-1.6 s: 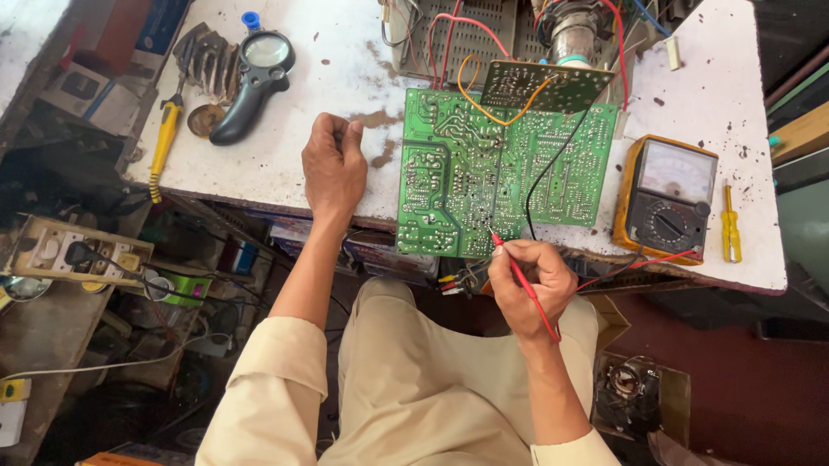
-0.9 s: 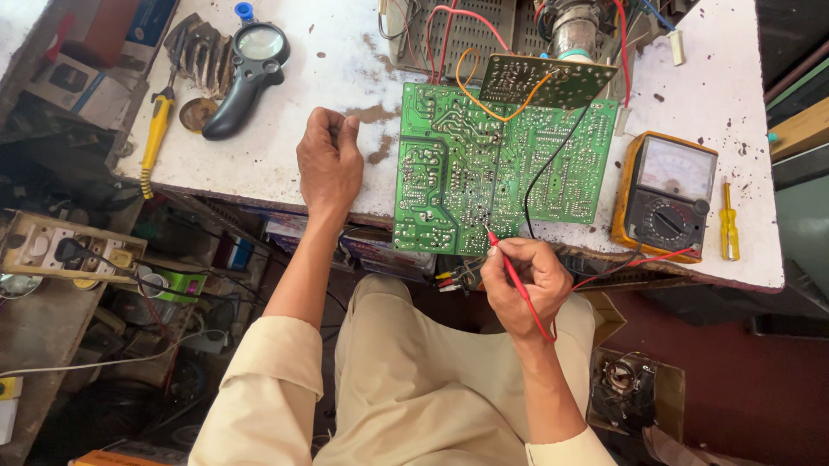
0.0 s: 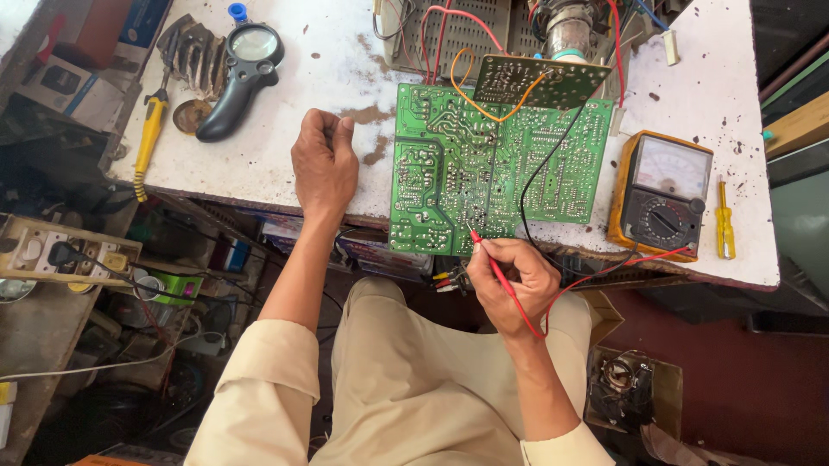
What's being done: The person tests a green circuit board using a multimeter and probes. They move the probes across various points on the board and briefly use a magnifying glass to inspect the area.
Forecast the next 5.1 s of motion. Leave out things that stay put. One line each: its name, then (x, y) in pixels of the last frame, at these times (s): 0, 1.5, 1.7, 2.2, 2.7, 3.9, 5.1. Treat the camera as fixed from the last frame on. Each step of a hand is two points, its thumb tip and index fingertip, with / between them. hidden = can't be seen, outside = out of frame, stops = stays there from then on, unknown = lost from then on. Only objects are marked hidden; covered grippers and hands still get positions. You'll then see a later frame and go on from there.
red multimeter probe: (501, 278) (494, 276) (494, 275) (493, 279) (487, 282) (496, 295) (506, 280)
left hand: (349, 119)/(337, 133) (344, 120)/(335, 137) (343, 120)/(332, 136) (343, 119)/(333, 134) (338, 123)/(328, 138) (343, 132)/(333, 149) (246, 108)/(210, 58)
right hand: (479, 245)/(487, 247) (472, 246)/(481, 246) (472, 244)/(481, 244) (470, 248)/(480, 249) (465, 252)/(477, 255) (479, 267)/(491, 270) (486, 251)/(493, 254)

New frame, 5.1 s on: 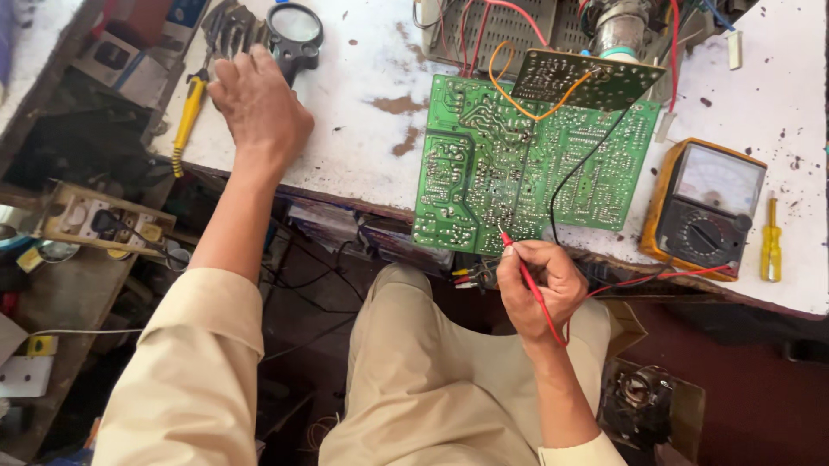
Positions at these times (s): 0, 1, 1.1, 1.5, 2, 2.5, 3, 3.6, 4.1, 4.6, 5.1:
red multimeter probe: (530, 281) (542, 297) stops
black magnifying glass: (286, 61) (500, 296) (495, 294) (489, 294) (489, 299) (491, 303) (490, 303) (488, 303) (492, 303) (500, 305) (492, 302)
left hand: (283, 89)/(251, 36) (500, 339)/(479, 297) (497, 338)/(475, 294) (494, 339)/(470, 294) (494, 345)/(470, 301) (494, 348)/(470, 303) (494, 348)/(471, 303) (491, 346)/(470, 304) (495, 348)/(473, 304) (503, 349)/(482, 306) (496, 347)/(474, 304)
right hand: (511, 249)/(519, 252) (506, 260)/(519, 241) (506, 259)/(520, 240) (503, 257)/(517, 235) (498, 250)/(513, 232) (502, 265)/(521, 238) (502, 264)/(522, 239) stops

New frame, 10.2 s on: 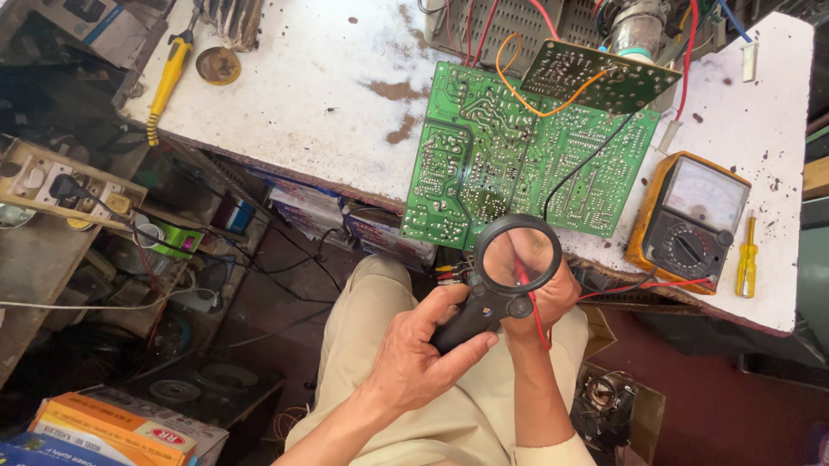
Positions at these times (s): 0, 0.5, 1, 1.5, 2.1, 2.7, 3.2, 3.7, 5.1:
black magnifying glass: (492, 296) (492, 294) (493, 295) (493, 296) (490, 298) (494, 298) (492, 296) (475, 294) (492, 295)

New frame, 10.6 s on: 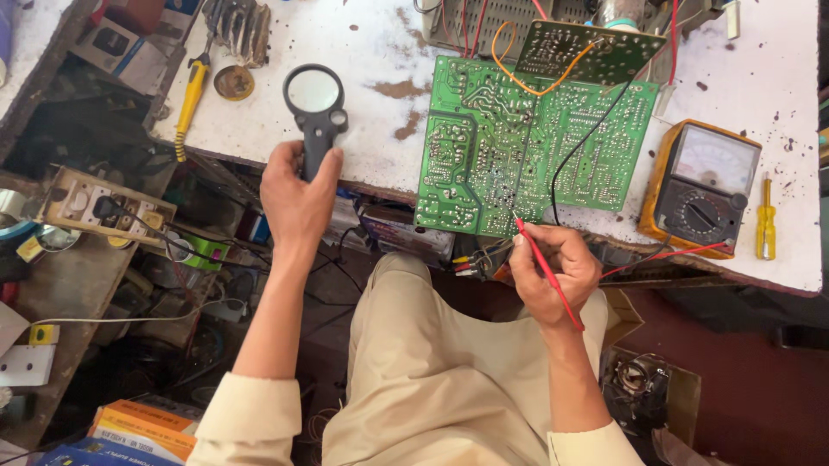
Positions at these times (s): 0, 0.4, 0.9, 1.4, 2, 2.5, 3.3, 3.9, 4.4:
red multimeter probe: (547, 271) (545, 274) (550, 284) (537, 291) (548, 273) (545, 269) (546, 251) (547, 242) (543, 235)
black magnifying glass: (317, 127) (322, 90) (334, 61) (335, 67) (343, 71) stops
left hand: (335, 150)/(311, 151) (342, 120)/(314, 112) (347, 94)/(317, 76) (348, 101)/(316, 80) (355, 100)/(325, 88) (357, 103)/(325, 89) stops
right hand: (521, 237)/(531, 230) (520, 241)/(529, 235) (532, 257)/(545, 249) (517, 255)/(529, 257) (534, 242)/(545, 235) (525, 240)/(537, 235) (528, 221)/(536, 220) (532, 218)/(533, 206) (528, 209)/(529, 200)

